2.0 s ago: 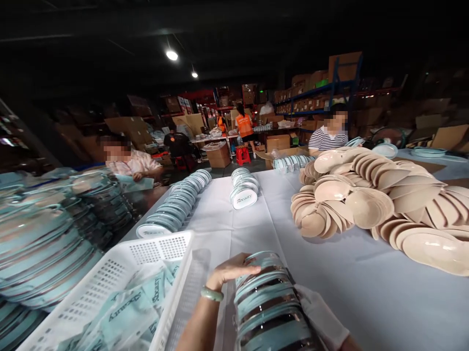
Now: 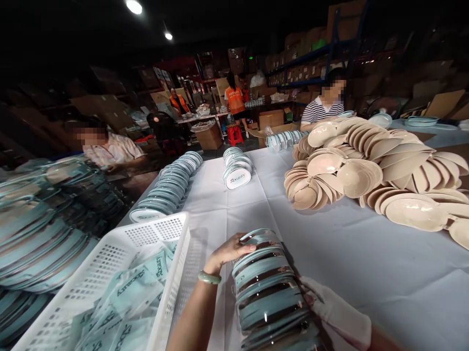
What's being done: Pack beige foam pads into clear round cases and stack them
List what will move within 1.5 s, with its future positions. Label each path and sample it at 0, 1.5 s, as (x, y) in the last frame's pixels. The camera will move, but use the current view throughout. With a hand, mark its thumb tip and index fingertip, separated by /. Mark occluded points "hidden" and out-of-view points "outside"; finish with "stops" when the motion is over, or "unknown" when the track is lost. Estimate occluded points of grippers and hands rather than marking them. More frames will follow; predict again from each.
row of clear round cases with blue rims: (268, 294) (272, 304)
right hand: (298, 286)/(297, 279) (308, 306)/(297, 298)

